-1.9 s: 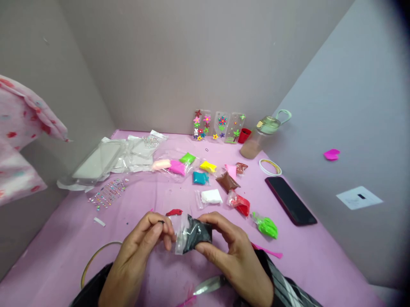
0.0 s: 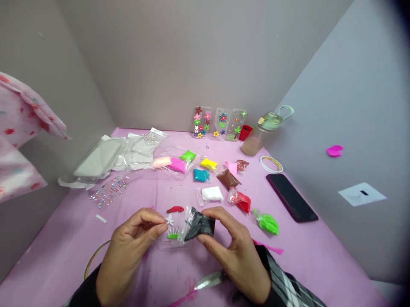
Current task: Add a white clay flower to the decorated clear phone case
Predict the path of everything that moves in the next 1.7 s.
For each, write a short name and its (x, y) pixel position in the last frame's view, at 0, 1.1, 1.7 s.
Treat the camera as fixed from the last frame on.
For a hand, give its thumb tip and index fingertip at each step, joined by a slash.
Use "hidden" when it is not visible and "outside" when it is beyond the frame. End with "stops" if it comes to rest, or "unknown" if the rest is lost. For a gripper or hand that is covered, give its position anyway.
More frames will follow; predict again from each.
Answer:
small plastic bag of black clay: (199, 225) (194, 235) (204, 247)
left hand: (168, 223)/(162, 227) (181, 234)/(173, 249) (185, 242)/(178, 257)
right hand: (200, 233)/(200, 218) (186, 252)/(192, 227) (201, 234)/(199, 244)

